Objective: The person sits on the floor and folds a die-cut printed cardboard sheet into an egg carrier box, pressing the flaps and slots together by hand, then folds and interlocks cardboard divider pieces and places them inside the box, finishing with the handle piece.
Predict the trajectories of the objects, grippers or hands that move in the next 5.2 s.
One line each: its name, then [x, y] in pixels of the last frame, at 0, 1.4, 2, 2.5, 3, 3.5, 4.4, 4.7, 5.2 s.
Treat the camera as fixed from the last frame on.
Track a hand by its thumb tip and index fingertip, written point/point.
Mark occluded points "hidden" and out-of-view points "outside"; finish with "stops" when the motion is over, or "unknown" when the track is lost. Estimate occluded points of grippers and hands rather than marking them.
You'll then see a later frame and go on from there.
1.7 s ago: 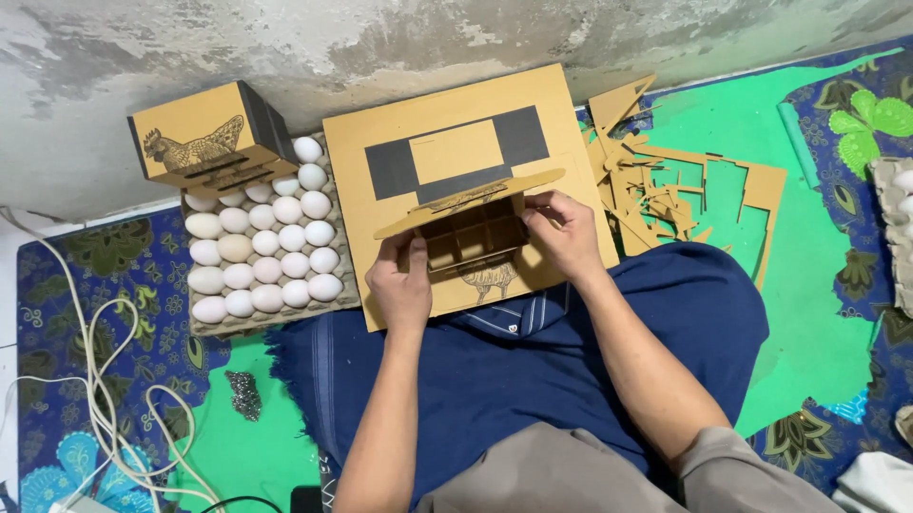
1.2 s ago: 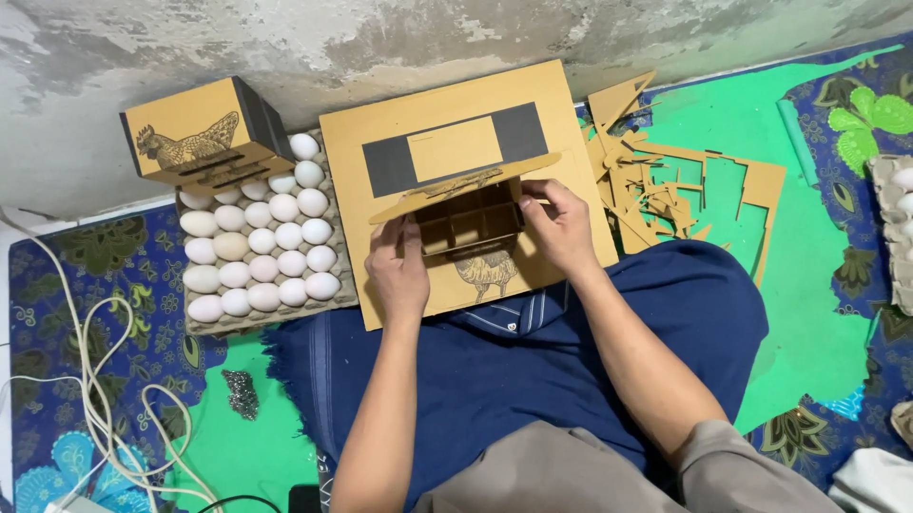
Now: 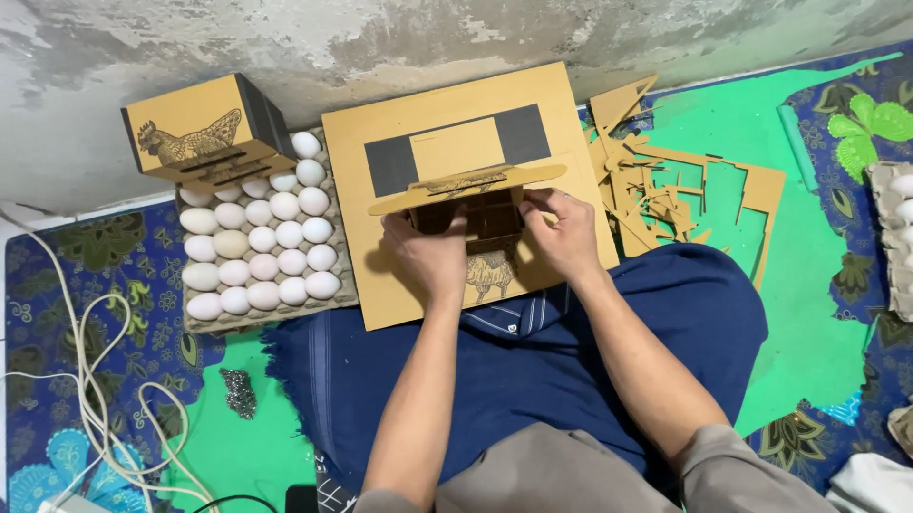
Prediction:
left hand: [461, 209]/[408, 212] [396, 217]/[419, 203] [417, 193]/[407, 203] [421, 204]/[405, 191] [426, 207]/[406, 191] [427, 212]/[403, 189] [432, 223]/[420, 195] [438, 221]/[422, 194] [441, 218]/[425, 191]
right hand: [526, 207]/[522, 197] [535, 215]/[531, 196] [525, 187]/[523, 180] [519, 198]/[521, 181] [517, 199]/[519, 180] [504, 169]/[510, 147] [435, 226]/[435, 173] [439, 212]/[451, 156] [462, 193]/[474, 142]

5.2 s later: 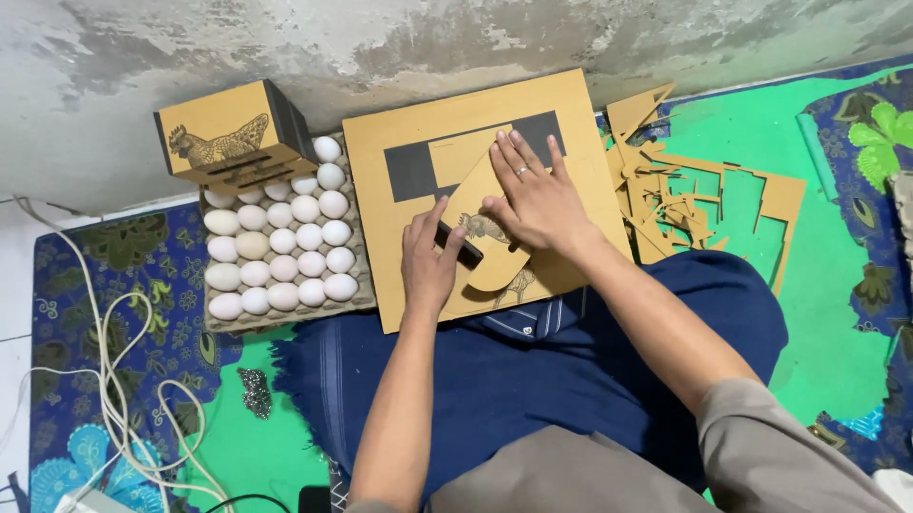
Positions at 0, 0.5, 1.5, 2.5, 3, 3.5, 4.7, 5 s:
left hand: [463, 226]/[446, 199] [463, 230]/[446, 202] [483, 261]/[448, 212] [488, 255]/[445, 212] [489, 256]/[443, 212] [490, 254]/[451, 210] [441, 223]/[404, 175] [438, 223]/[421, 195]
right hand: [484, 202]/[495, 152] [487, 300]/[472, 247] [553, 207]/[561, 170] [542, 215]/[549, 184] [557, 191]/[556, 198] [557, 192]/[545, 167] [512, 240]/[528, 185] [512, 240]/[527, 185]

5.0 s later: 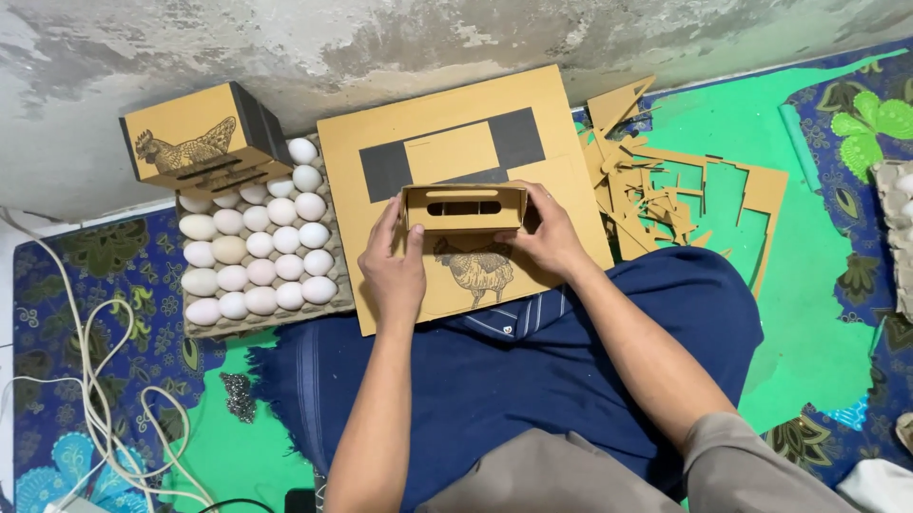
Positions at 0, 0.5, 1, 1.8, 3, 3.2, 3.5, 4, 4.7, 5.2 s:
left hand: [414, 226]/[396, 198] [419, 230]/[396, 198] [398, 206]/[407, 210] [397, 203]/[409, 172] [389, 215]/[399, 193] [407, 218]/[404, 207] [393, 206]/[398, 206] [394, 223]/[397, 203] [402, 209]/[407, 191] [447, 249]/[407, 203]

